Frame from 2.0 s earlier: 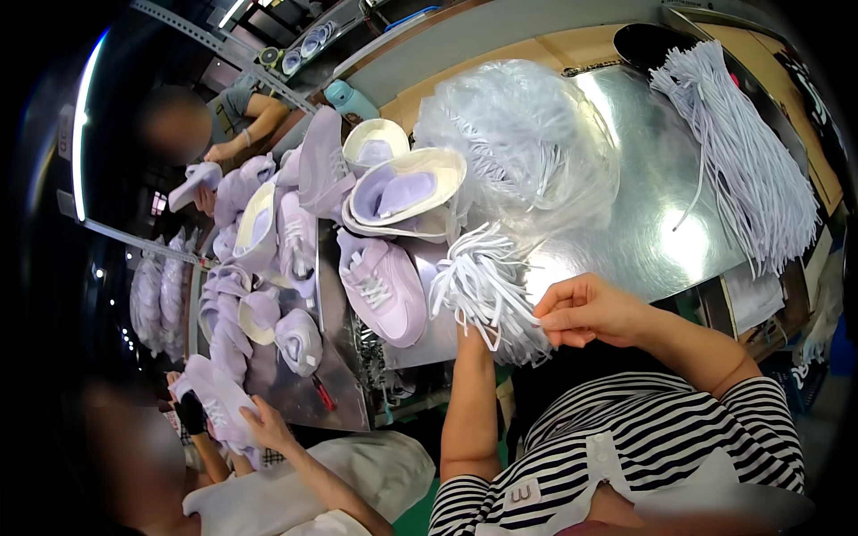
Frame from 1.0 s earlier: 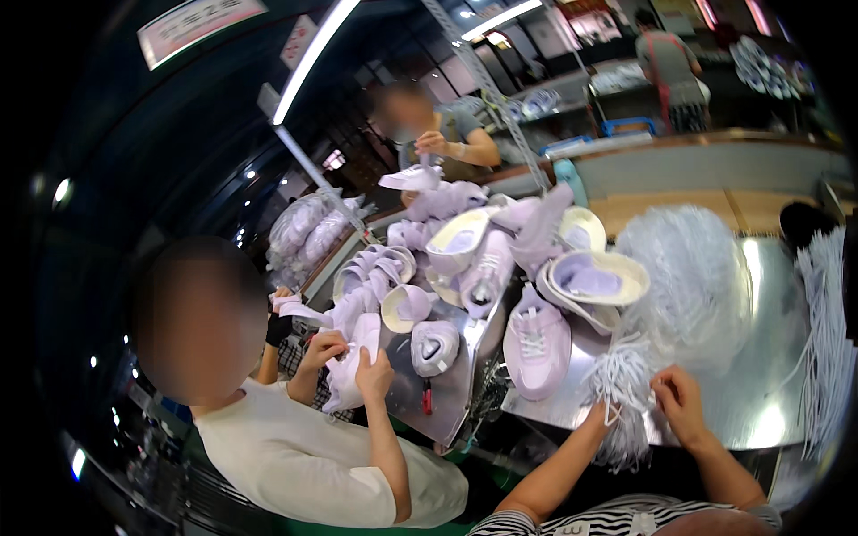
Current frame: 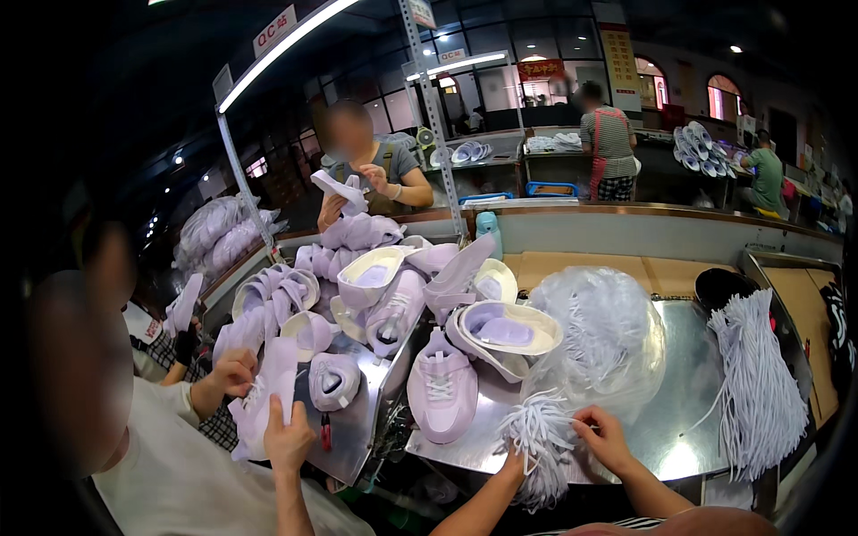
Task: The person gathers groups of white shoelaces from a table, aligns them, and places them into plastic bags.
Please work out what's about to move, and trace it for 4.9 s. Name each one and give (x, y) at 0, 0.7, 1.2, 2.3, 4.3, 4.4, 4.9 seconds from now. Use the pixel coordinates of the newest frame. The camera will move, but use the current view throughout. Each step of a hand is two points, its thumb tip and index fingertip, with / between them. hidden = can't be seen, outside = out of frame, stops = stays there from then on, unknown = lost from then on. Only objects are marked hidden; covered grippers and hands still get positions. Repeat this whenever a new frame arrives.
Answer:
right hand: (572, 428)/(572, 423) (561, 444)/(558, 440) (555, 444)/(552, 434) (568, 451)/(562, 446) (583, 420)/(573, 416) (595, 427)/(583, 418) (584, 436)/(580, 428)

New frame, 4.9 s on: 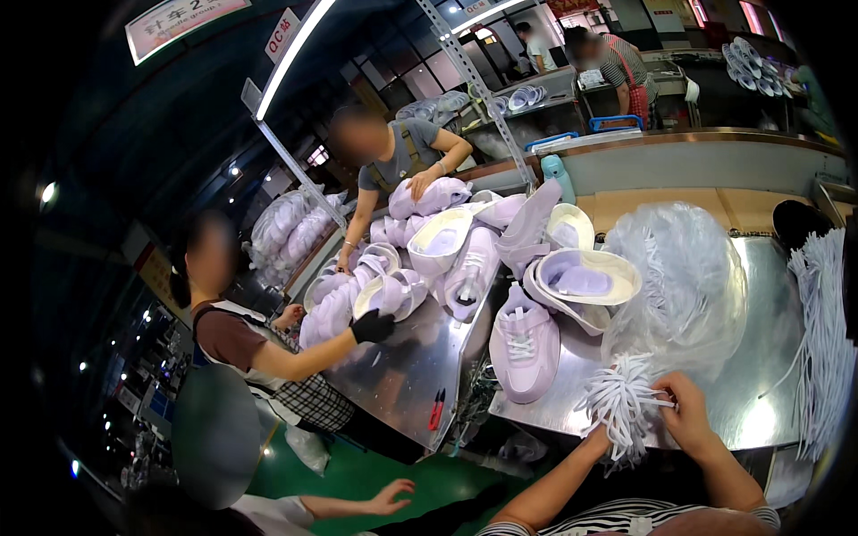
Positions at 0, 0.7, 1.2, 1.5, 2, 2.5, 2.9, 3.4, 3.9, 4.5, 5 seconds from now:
bundle of white shoelaces: (625, 402) (620, 395) (617, 388) (620, 385) (599, 375) (606, 365) (613, 387) (615, 385) (628, 393) (624, 395) (625, 402)
left hand: (633, 398)/(638, 399) (623, 370)/(632, 378) (631, 381)/(632, 371) (621, 375)/(621, 362) (597, 354)/(602, 342) (614, 355)/(623, 345) (624, 364)/(631, 355) (624, 385)/(632, 379) (630, 388)/(633, 374) (625, 377)/(627, 363) (624, 386)/(625, 376)
right hand: (664, 396)/(660, 387) (643, 448)/(632, 455) (650, 393)/(640, 394) (637, 427)/(627, 428) (628, 431)/(620, 432) (617, 421)/(622, 396) (635, 416)/(637, 409) (623, 427)/(618, 407) (635, 431)/(637, 424) (646, 422)/(646, 419) (684, 373)/(674, 377)

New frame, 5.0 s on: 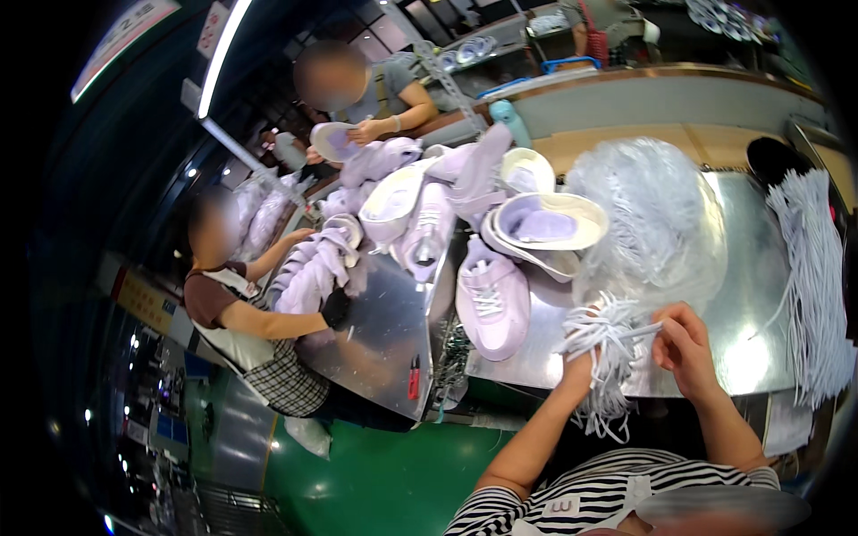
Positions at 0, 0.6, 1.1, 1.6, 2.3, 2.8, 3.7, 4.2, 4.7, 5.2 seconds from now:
bundle of white shoelaces: (607, 351) (587, 351) (592, 346) (600, 353) (578, 346) (582, 347) (561, 352) (571, 381) (572, 371) (579, 375)
left hand: (604, 334)/(604, 323) (580, 331)/(578, 317) (600, 340)/(596, 334) (607, 345)/(604, 334) (571, 334)/(569, 316) (567, 330)/(573, 326) (553, 328)/(559, 310) (576, 365)/(575, 345) (576, 359)/(581, 342) (595, 364)/(601, 355)
right hand: (666, 320)/(657, 325) (626, 393)/(623, 389) (621, 366)/(623, 326) (637, 333)/(629, 336) (621, 358)/(622, 329) (616, 353)/(610, 343) (617, 316)/(606, 304) (644, 328)/(641, 329) (627, 344)/(616, 335) (644, 345)/(641, 343)

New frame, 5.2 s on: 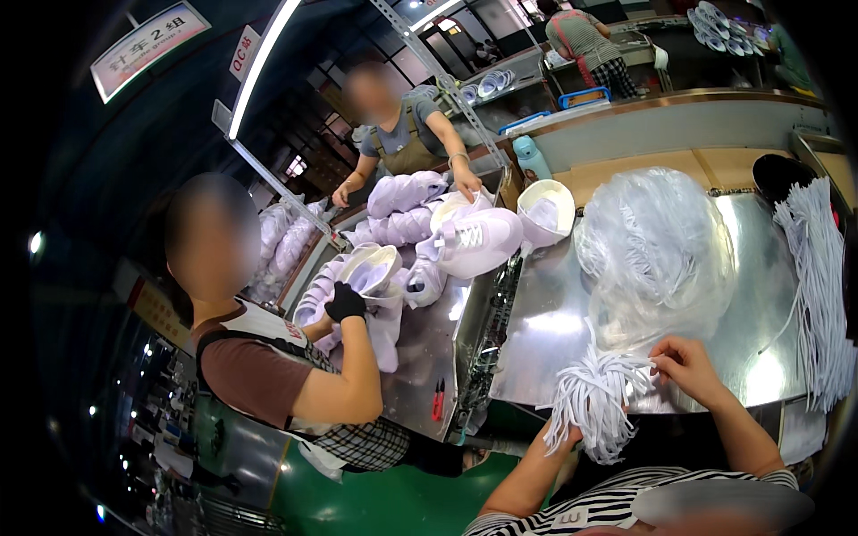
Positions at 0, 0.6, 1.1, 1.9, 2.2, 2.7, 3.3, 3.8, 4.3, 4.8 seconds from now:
bundle of white shoelaces: (597, 395) (583, 390) (567, 377) (584, 378) (586, 379) (567, 382) (588, 391) (571, 359) (625, 368) (628, 365)
left hand: (611, 384)/(617, 376) (593, 373)/(601, 372) (558, 345)/(566, 350) (577, 345)/(589, 347) (542, 361)/(560, 350) (538, 333)/(540, 340) (573, 340)/(576, 345) (575, 333)/(572, 342) (641, 346)/(645, 354) (644, 349)/(644, 357)
right hand: (657, 362)/(654, 361) (645, 383)/(640, 382) (650, 354)/(644, 322) (612, 379)/(612, 358) (663, 335)/(658, 340) (757, 335)/(757, 330) (685, 287)/(684, 274) (724, 277)/(726, 277) (654, 336)/(652, 338) (662, 333)/(657, 336)

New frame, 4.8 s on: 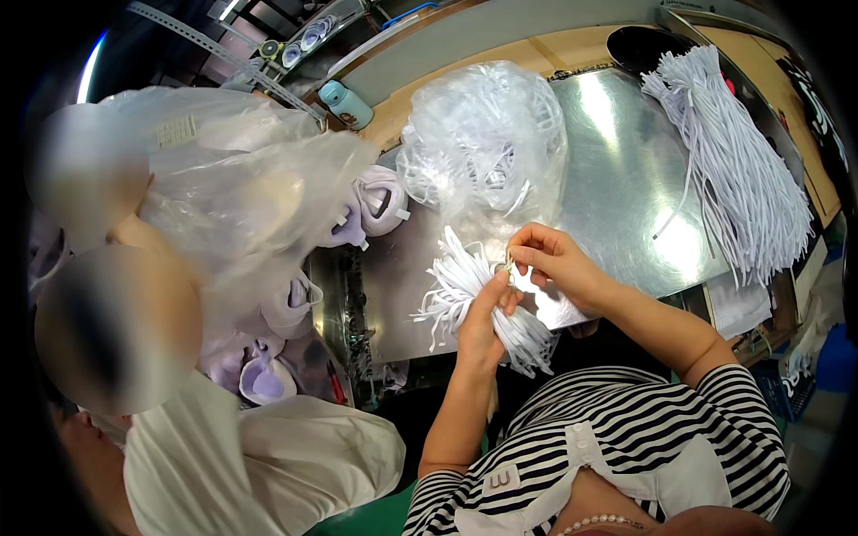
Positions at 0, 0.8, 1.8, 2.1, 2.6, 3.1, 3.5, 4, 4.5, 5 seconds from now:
bundle of white shoelaces: (485, 297) (505, 311) (509, 295) (498, 285) (505, 289) (505, 285) (506, 296) (483, 283) (477, 288) (485, 285)
thin tie string: (509, 265) (516, 275) (527, 253) (531, 246) (507, 241) (509, 242) (514, 245) (521, 253) (522, 262) (517, 250)
left hand: (499, 275)/(503, 283) (496, 266)/(500, 290) (529, 262)/(538, 257) (521, 253)/(525, 280) (497, 245)/(497, 267) (502, 248)/(503, 268) (496, 257)/(499, 276) (521, 265)/(517, 260) (509, 264)/(508, 271) (504, 262)/(513, 279)
right hand: (512, 255)/(509, 258) (531, 271)/(536, 265) (544, 255)/(545, 248) (538, 249)/(541, 245) (519, 242)/(517, 238) (527, 239)/(522, 232) (532, 242)/(531, 236) (530, 254)/(535, 254) (542, 271)/(544, 270) (540, 252)/(540, 248)

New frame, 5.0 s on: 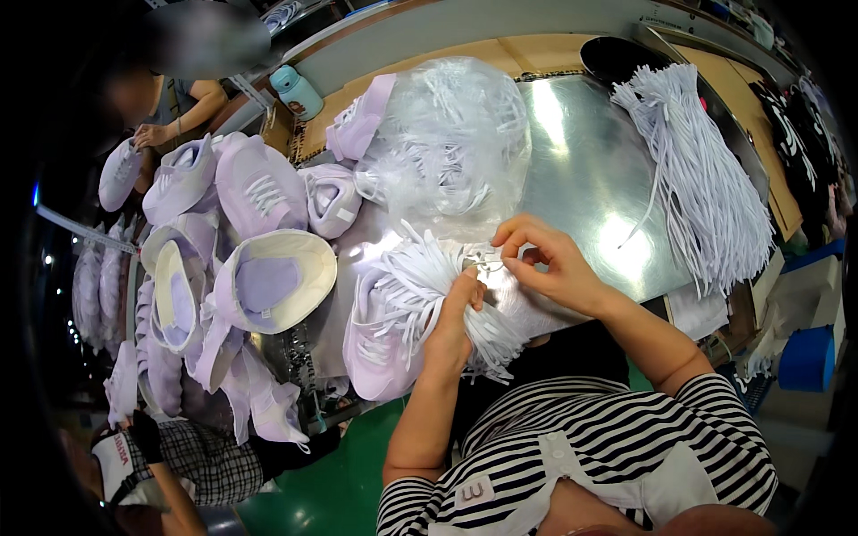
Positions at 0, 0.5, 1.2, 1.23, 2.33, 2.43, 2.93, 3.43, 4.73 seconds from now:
bundle of white shoelaces: (445, 295) (447, 296) (457, 297) (457, 297) (454, 295) (462, 300) (388, 407) (273, 385) (275, 356)
lilac laced shoe upper: (378, 342) (378, 342) (378, 342) (378, 342) (378, 342) (378, 342) (337, 322) (250, 293) (187, 226)
thin tie string: (483, 257) (505, 306) hidden hidden (534, 378) (538, 380) hidden hidden hidden
left hand: (467, 270)/(476, 288) (475, 277)/(480, 288) (480, 285)/(484, 286) (481, 286)/(483, 287) (491, 276)/(485, 287) (497, 284)/(492, 278) (406, 420)/(408, 385) (293, 389)/(285, 344) (283, 381)/(285, 359)
right hand: (509, 260)/(509, 256) (512, 296)/(503, 306) (484, 304)/(477, 305) (487, 307)/(480, 309) (541, 372)/(538, 376) (543, 353)/(537, 360) (396, 302)/(372, 272) (317, 274)/(314, 245) (250, 246)/(251, 223)

